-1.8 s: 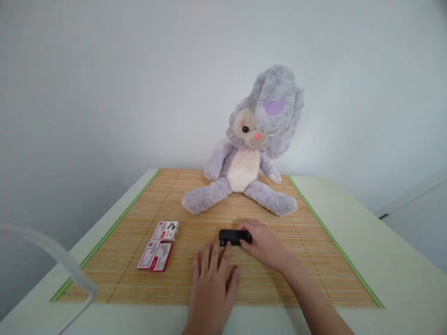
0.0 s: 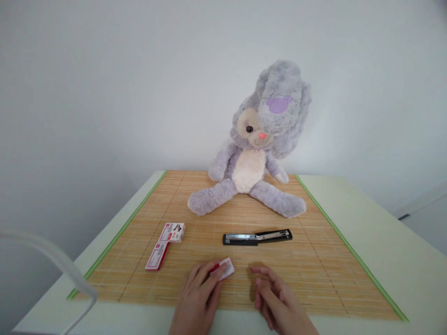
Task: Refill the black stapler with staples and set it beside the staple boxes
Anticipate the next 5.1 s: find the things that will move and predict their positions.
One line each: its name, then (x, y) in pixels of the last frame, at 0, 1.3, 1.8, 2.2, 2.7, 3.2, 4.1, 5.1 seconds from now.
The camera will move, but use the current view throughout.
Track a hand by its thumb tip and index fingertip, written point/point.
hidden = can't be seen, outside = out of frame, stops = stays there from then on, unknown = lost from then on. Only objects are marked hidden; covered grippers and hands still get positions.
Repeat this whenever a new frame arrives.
black stapler: (254, 238) (254, 238) (254, 238) (254, 238) (254, 238) (254, 238) (254, 238) (249, 245)
red and white staple box: (222, 270) (253, 271) (237, 270) (237, 270) (241, 269) (252, 267) (241, 271) (245, 272)
strip of silver staples: hidden hidden hidden (245, 269) (249, 264) hidden hidden (240, 244)
left hand: (216, 283)/(227, 263) (233, 281)/(236, 265) (234, 281)/(237, 265) (234, 280)/(236, 264) (235, 280)/(236, 264) (235, 280)/(236, 262) (240, 283)/(240, 265) (233, 255)/(233, 243)
right hand: (257, 276)/(249, 272) (266, 283)/(258, 262) (248, 270)/(245, 273) (249, 270)/(245, 274) (254, 268)/(253, 272) (266, 274)/(262, 257) (242, 273)/(237, 272) (244, 246)/(242, 245)

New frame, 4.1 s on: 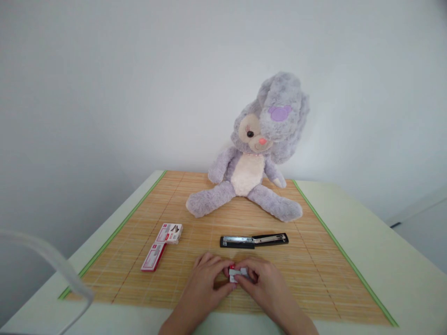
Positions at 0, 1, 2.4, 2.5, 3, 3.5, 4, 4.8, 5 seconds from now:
black stapler: (251, 241) (246, 248) (254, 249) (255, 248) (248, 249) (239, 246) (240, 249) (261, 252) (260, 251)
red and white staple box: (237, 274) (242, 275) (242, 275) (242, 275) (242, 275) (242, 275) (242, 275) (243, 286) (226, 265)
left hand: (236, 286)/(237, 268) (230, 257)/(230, 246) (230, 257)/(230, 246) (230, 256)/(231, 245) (230, 257)/(231, 246) (230, 259)/(231, 247) (230, 259)/(230, 246) (242, 300)/(255, 272) (234, 271)/(230, 256)
right hand: (239, 276)/(234, 274) (242, 248)/(240, 248) (301, 251)/(299, 235) (298, 251)/(295, 235) (261, 240)/(261, 236) (235, 247)/(238, 246) (245, 254)/(243, 246) (259, 257)/(259, 248) (258, 260)/(258, 251)

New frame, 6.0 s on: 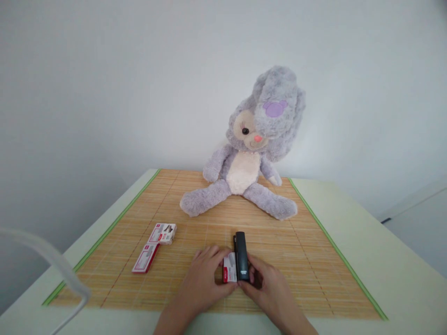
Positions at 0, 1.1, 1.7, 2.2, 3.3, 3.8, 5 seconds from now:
pink-bordered staple box: (157, 233) (157, 233) (157, 233) (154, 238) (227, 258) (229, 257) (231, 257)
pink-bordered staple box: (145, 258) (145, 258) (145, 258) (145, 258) (145, 258) (145, 258) (207, 255)
left hand: (234, 286)/(236, 255) (233, 279)/(229, 243) (226, 278)/(215, 238) (159, 241)/(148, 229) (232, 269)/(225, 250) (231, 267)/(231, 267) (210, 261)/(204, 245)
right hand: (245, 284)/(240, 266) (245, 278)/(243, 250) (245, 276)/(253, 240) (247, 276)/(258, 240) (246, 277)/(246, 248) (243, 276)/(242, 252) (240, 273)/(246, 248)

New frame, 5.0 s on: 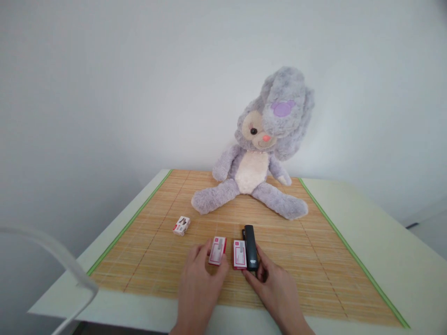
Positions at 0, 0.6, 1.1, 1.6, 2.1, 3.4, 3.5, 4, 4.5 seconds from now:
black stapler: (251, 248) (250, 248) (250, 247) (251, 248) (251, 249) (250, 247) (251, 247) (250, 247) (285, 248)
pink-bordered staple box: (217, 250) (237, 252) (240, 252) (240, 252) (239, 253) (239, 253) (240, 253) (239, 250) (277, 252)
small white box with black picture: (182, 225) (182, 225) (182, 225) (182, 225) (187, 224) (238, 230) (239, 230) (238, 231) (270, 235)
left hand: (220, 255)/(214, 240) (234, 251)/(237, 249) (237, 253)/(241, 260) (236, 252)/(241, 259) (181, 222)/(181, 225) (226, 233)/(228, 227) (231, 236)/(232, 227) (240, 242)/(235, 227) (279, 255)/(262, 233)
right hand: (249, 269)/(255, 245) (248, 270)/(251, 251) (248, 270)/(250, 265) (247, 270)/(250, 259) (247, 271)/(252, 250) (248, 271)/(251, 249) (249, 272)/(252, 249) (248, 273)/(249, 255) (290, 279)/(285, 268)

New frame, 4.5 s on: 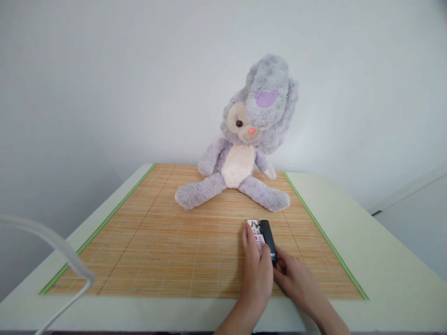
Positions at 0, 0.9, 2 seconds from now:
black stapler: (268, 239) (296, 240) (299, 239)
pink-bordered staple box: (261, 243) (290, 246) (290, 246)
small white box with black picture: (254, 227) (280, 226) (280, 226)
left hand: (262, 246)/(248, 225) (277, 252)/(278, 229) (268, 258)/(271, 237)
right hand: (272, 267)/(268, 257) (297, 264)/(296, 260) unknown

